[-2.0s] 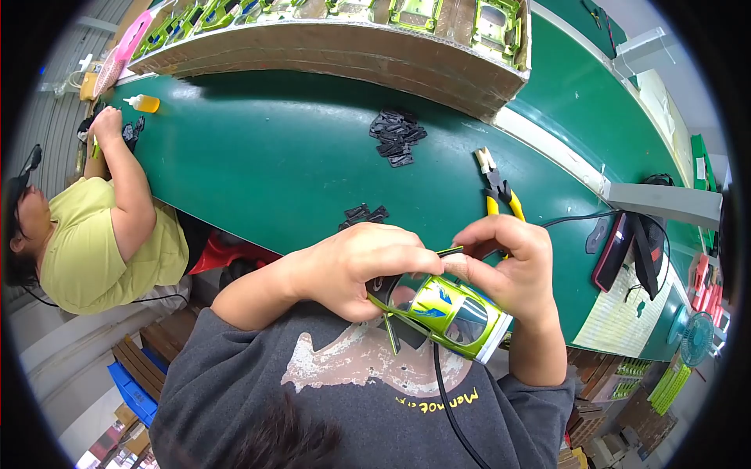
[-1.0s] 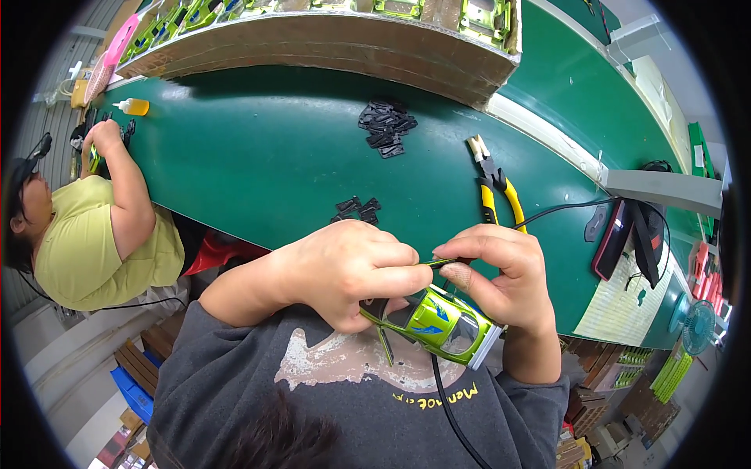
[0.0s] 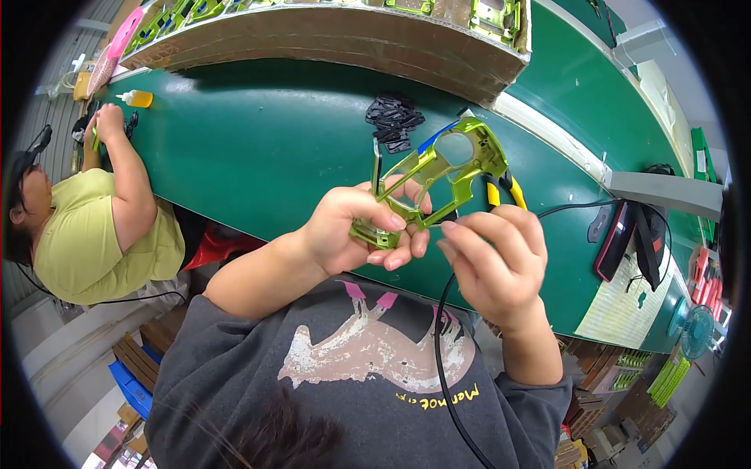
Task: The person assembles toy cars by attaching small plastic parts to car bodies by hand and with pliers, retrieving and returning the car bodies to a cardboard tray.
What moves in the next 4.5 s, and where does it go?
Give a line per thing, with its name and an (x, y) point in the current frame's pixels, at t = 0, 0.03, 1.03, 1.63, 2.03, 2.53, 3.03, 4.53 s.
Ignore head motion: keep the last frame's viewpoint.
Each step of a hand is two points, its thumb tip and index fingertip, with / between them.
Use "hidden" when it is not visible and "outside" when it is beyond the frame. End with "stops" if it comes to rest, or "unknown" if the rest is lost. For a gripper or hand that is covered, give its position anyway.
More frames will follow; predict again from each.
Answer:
green toy car body: (429, 178) (430, 179) (422, 180) (433, 313) (431, 316) (432, 317) (435, 328) (435, 312)
small black plastic part: (447, 218) (448, 219) (442, 219) (452, 264) hidden hidden hidden (458, 268)
left hand: (386, 219)/(424, 205) (386, 218)/(425, 207) (388, 206)/(420, 206) (403, 297)/(455, 233) (401, 301)/(469, 238) (396, 299)/(476, 242) (381, 305)/(479, 259) (399, 288)/(473, 238)
right hand: (454, 244)/(453, 228) (453, 244)/(452, 228) (465, 227)/(469, 208) (448, 280)/(452, 254) (445, 275)/(450, 261) (447, 273)/(452, 261) (443, 284)/(458, 273) (459, 277)/(466, 257)

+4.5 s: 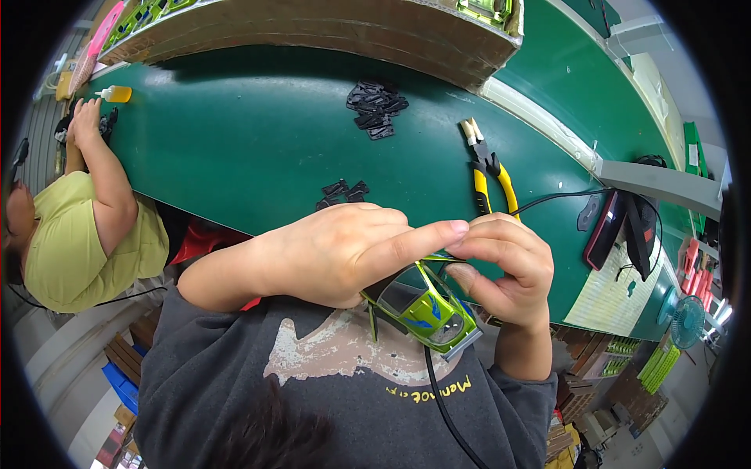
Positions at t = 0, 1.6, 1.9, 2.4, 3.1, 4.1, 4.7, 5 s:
green toy car body: (420, 305) (395, 184) (397, 186) (403, 174) (390, 242) (362, 114) (408, 176) (404, 184)
yellow-handled pliers: (486, 162) (445, 234) (434, 237) (432, 242) (498, 147) (481, 210) (426, 244) (423, 253)
small black plastic part: (444, 259) hidden hidden hidden (405, 189) (398, 145) hidden hidden
left hand: (383, 280)/(459, 228) (358, 181)/(405, 153) (365, 189)/(422, 171) (372, 190)/(434, 178) (348, 214)/(384, 109) (328, 165)/(395, 131) (367, 213)/(402, 179) (361, 222)/(398, 194)
right hand: (445, 268)/(452, 248) (513, 362)/(441, 252) (469, 347)/(422, 242) (451, 345)/(417, 263) (516, 196)/(513, 171) (501, 324)/(474, 237) (453, 346)/(421, 264) (453, 346)/(415, 294)

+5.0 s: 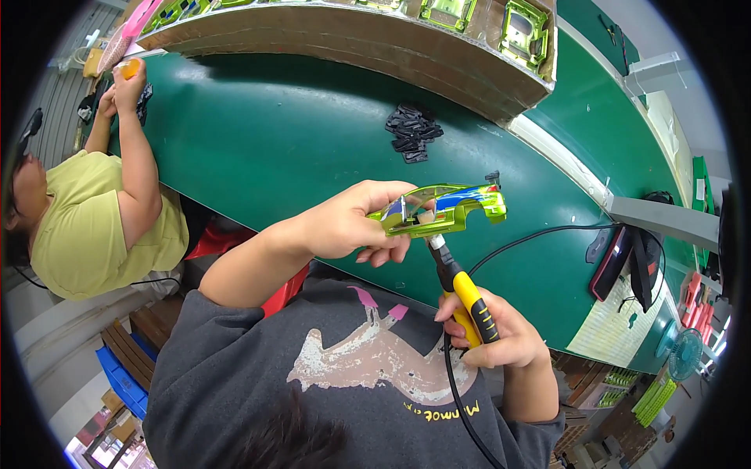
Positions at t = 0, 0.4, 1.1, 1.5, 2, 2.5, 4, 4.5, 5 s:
green toy car body: (437, 208) (407, 156) (440, 219) (453, 241) (442, 232) (444, 239) hidden outside outside
green toy car body: hidden hidden hidden hidden hidden outside outside outside (393, 213)
yellow-handled pliers: (451, 272) (476, 261) (507, 166) stops
left hand: (393, 239)/(429, 216) (369, 205)/(415, 171) (399, 227)/(423, 184) (401, 227)/(431, 190) (411, 231)/(433, 193) (400, 246)/(430, 207) (373, 179)/(384, 171) (341, 173)/(355, 165) (408, 193)/(405, 187)
right hand: (467, 362)/(436, 311) (492, 361)/(455, 284) (499, 230)/(540, 178) (502, 324)/(555, 210) (429, 278)/(445, 185) (439, 267)/(444, 205) outside unknown

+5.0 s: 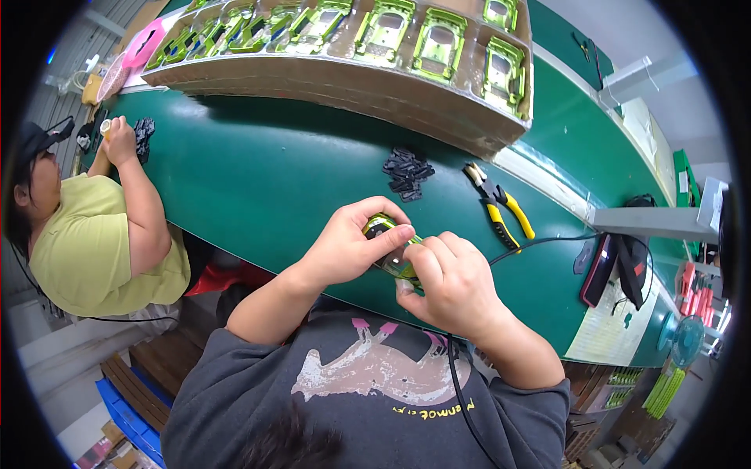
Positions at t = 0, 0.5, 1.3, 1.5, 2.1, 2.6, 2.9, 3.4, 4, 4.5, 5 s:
green toy car body: (397, 250) (421, 281) (439, 271) (420, 240) (413, 198) (368, 184) (372, 186) (415, 251) (431, 230) (437, 243) (436, 239)
small black plastic part: hidden hidden hidden hidden hidden (388, 264) (409, 255) (495, 250) (445, 259) (430, 275) (430, 274)
left hand: (407, 230)/(404, 225) (413, 252)/(410, 254) (427, 267)/(435, 249) (402, 224)/(408, 214) (389, 196)/(387, 168) (334, 182)/(341, 164) (339, 179)/(349, 167) (389, 223)/(403, 225) (395, 219)/(405, 197) (414, 240)/(412, 207) (408, 230)/(408, 207)
right hand: (409, 281)/(411, 253) (439, 281)/(425, 254) (454, 256)/(449, 240) (446, 278)/(455, 264) (403, 239)/(423, 238) (392, 273)/(392, 260) (409, 264)/(417, 258) (497, 258)/(506, 245) (453, 265)/(453, 255) (438, 281)/(434, 268) (421, 284)/(427, 269)

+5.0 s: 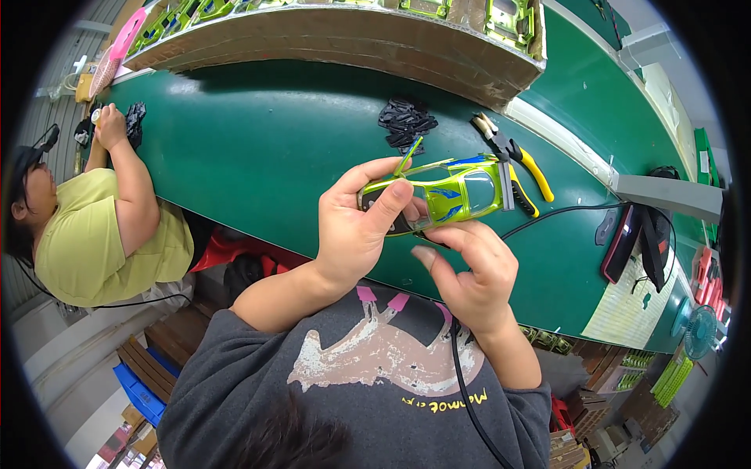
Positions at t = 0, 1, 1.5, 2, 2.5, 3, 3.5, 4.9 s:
green toy car body: (437, 198) (451, 200) (445, 200) (446, 200) (400, 207) (328, 164) (354, 179) (430, 293)
small black plastic part: (432, 239) (454, 251) (441, 253) (443, 248) (397, 246) (331, 215) (347, 229) hidden
small black plastic part: hidden hidden hidden hidden hidden (430, 142) (461, 166) (442, 246)
left hand: (402, 188)/(404, 162) (422, 250)/(431, 238) (419, 257)/(426, 248) (406, 226)/(421, 170) (368, 220)/(376, 183) (307, 182)/(289, 149) (327, 201)/(327, 156) (405, 274)/(441, 218)
right hand: (423, 250)/(428, 233) (441, 255)/(459, 245) (436, 255)/(451, 252) (430, 253)/(449, 242) (401, 252)/(407, 243) (397, 157)/(430, 146) (460, 175)/(460, 165) (456, 259)/(459, 252)

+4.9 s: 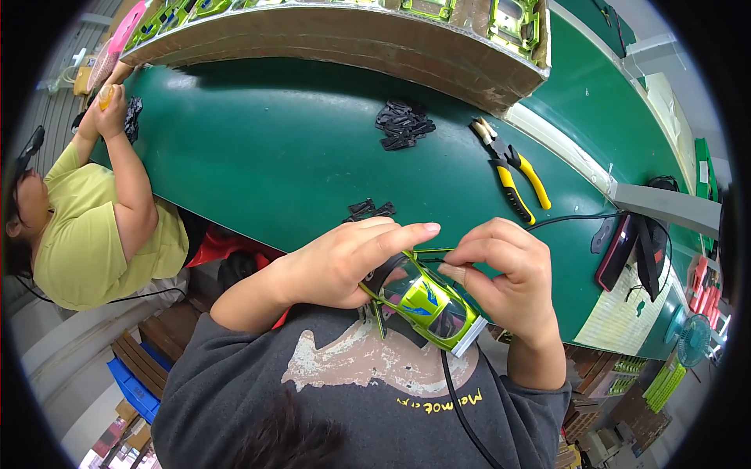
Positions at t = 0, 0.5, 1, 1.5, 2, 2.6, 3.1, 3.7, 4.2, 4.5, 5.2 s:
green toy car body: (422, 300) (423, 306) (424, 326) (423, 320) (429, 207) (428, 198) (433, 309) (432, 321) (433, 262) (426, 248) (424, 204)
small black plastic part: (437, 253) (444, 258) (436, 273) (440, 268) (440, 251) (440, 233) (451, 266) hidden hidden hidden hidden
left hand: (398, 280)/(437, 226) (394, 289)/(429, 262) (381, 305)/(416, 287) (385, 305)/(419, 277) (401, 219)/(425, 227) (400, 207)/(423, 218) (416, 289)/(457, 223) (409, 298)/(463, 254) (412, 246)/(438, 172) (404, 240)/(436, 168) (388, 219)/(388, 204)
right hand: (450, 267)/(454, 260) (442, 263)/(457, 259) (440, 278)/(441, 265) (436, 278)/(438, 262) (442, 251)/(439, 236) (452, 242)/(455, 225) (462, 292)/(470, 251) (445, 277)/(450, 269) (418, 334)/(456, 200) (418, 289)/(439, 201) (476, 200)/(468, 167)

